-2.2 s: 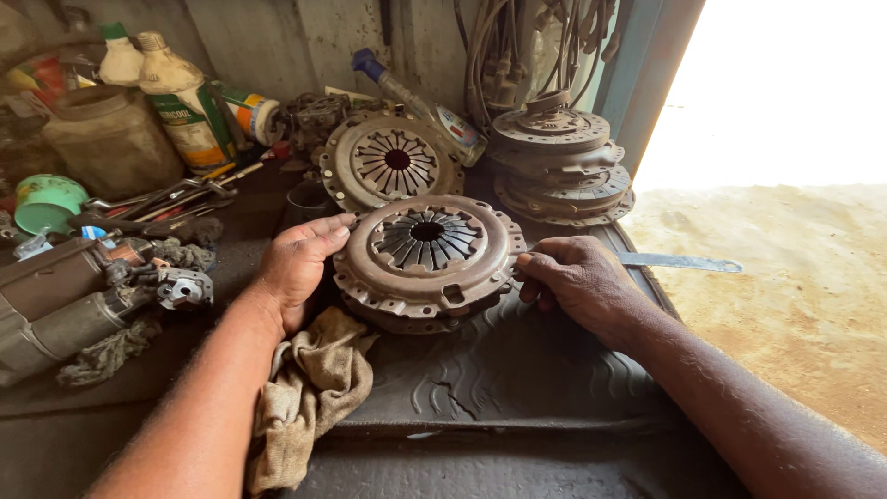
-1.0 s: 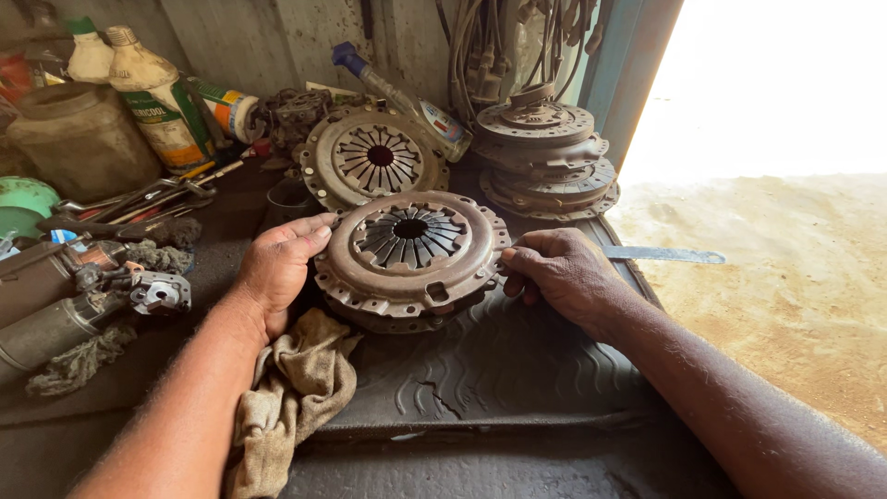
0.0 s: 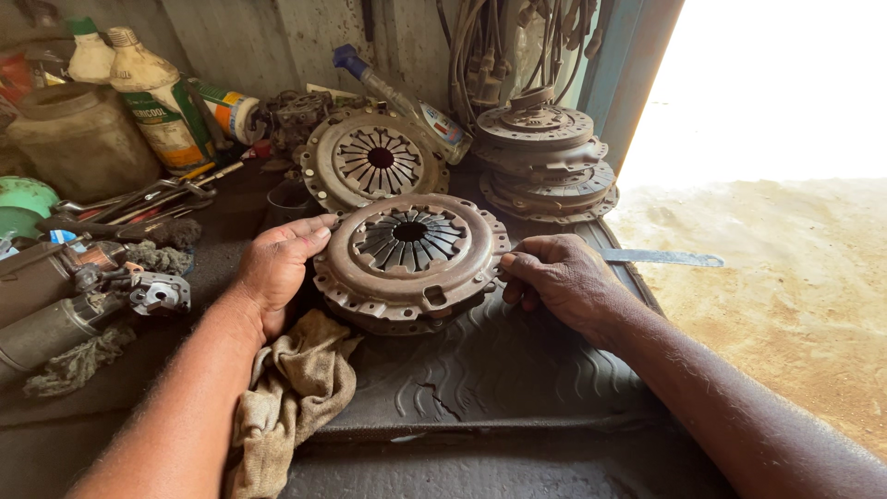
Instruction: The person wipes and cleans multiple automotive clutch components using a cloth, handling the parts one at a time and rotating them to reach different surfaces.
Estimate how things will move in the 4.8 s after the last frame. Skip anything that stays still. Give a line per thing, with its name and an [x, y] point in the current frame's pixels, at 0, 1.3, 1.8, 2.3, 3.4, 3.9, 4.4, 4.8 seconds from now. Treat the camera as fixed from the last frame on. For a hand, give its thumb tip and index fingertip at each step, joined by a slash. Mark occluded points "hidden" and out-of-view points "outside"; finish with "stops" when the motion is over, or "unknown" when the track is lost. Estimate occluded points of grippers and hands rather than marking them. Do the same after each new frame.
rusty clutch pressure plate: [410, 249] [411, 253] [414, 248] [411, 253] [403, 187] stops
left hand: [325, 234]/[339, 223] [340, 217]/[307, 234] [371, 215]/[361, 234] [370, 216]/[366, 250] [348, 178]/[316, 148] [355, 169]/[327, 138] [352, 151]/[330, 144] [356, 154]/[329, 146]
right hand: [502, 257]/[498, 281] [450, 201]/[458, 199] [438, 200]/[460, 223] [435, 196]/[451, 235] [447, 168]/[477, 111] [446, 166]/[478, 116] [436, 145]/[468, 119] [453, 141]/[469, 125]

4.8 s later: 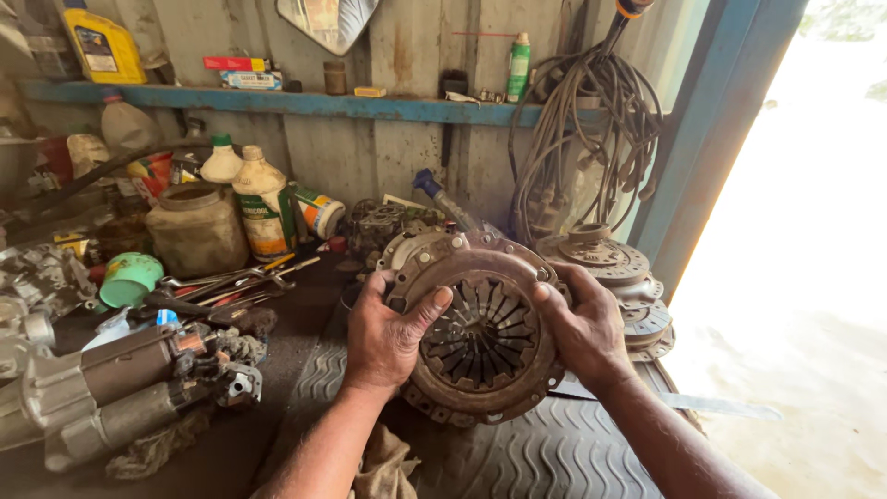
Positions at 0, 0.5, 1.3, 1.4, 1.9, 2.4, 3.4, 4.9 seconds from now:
left hand: [447, 297]/[419, 278] [444, 289]/[411, 277] [445, 289]/[409, 278] [445, 295]/[404, 272] [443, 296]/[403, 274] [412, 298]/[397, 289] [385, 274]/[400, 291] [421, 277]/[444, 269]
right hand: [532, 289]/[542, 267] [515, 314]/[539, 270] [516, 309]/[532, 285] [521, 315]/[546, 283] [516, 316]/[551, 274] [507, 339]/[553, 276] [512, 339]/[522, 285] [583, 278]/[538, 267]

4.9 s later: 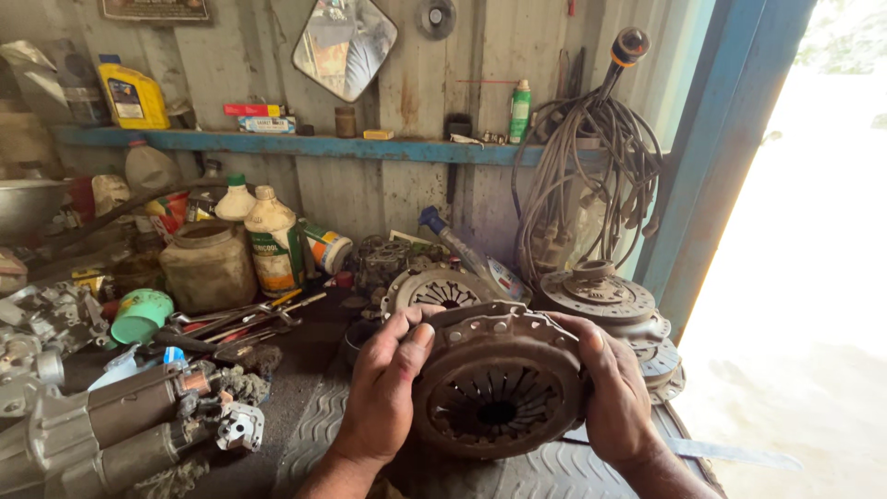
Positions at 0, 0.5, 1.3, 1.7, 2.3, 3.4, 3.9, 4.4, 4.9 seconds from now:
rusty clutch pressure plate: [496, 383] [486, 371] [484, 367] [487, 366] [488, 373] [488, 372] [492, 375] [499, 377] [509, 346]
left hand: [424, 330]/[448, 319] [421, 300]/[439, 309] [424, 305]/[431, 301] [429, 305]/[439, 298] [421, 302]/[447, 299] [428, 305]/[452, 297] [432, 309]/[454, 303] [439, 309]/[450, 308] [463, 328]/[453, 300]
right hand: [587, 329]/[542, 316] [568, 308]/[534, 318] [554, 316]/[531, 308] [552, 322]/[536, 308] [559, 317]/[544, 301] [561, 318]/[543, 304] [565, 321]/[547, 305] [574, 306]/[589, 265] [240, 295]/[230, 282]

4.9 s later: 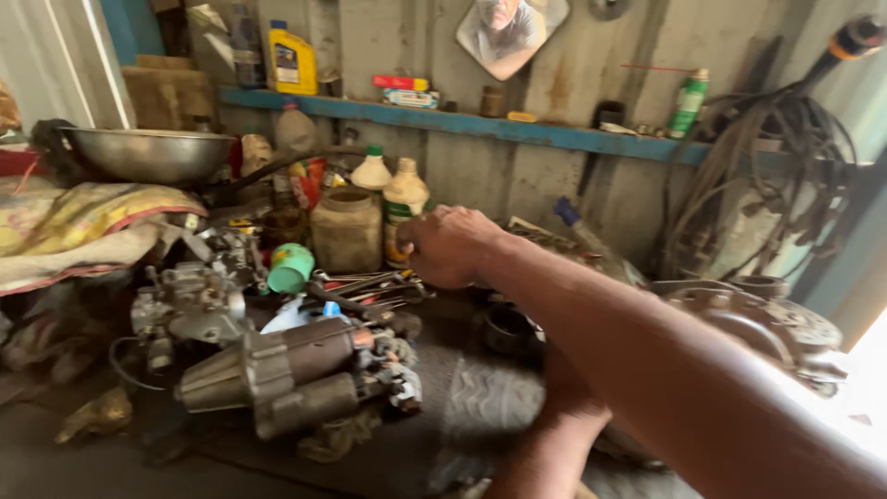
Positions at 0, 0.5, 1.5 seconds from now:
rusty clutch pressure plate: [714, 347] [685, 374] [694, 345]
left hand: [658, 320]/[636, 287] [645, 292]/[631, 281] [634, 280]/[628, 281]
right hand: [415, 256]/[400, 242] [371, 304]/[390, 296] [400, 224]/[383, 208]

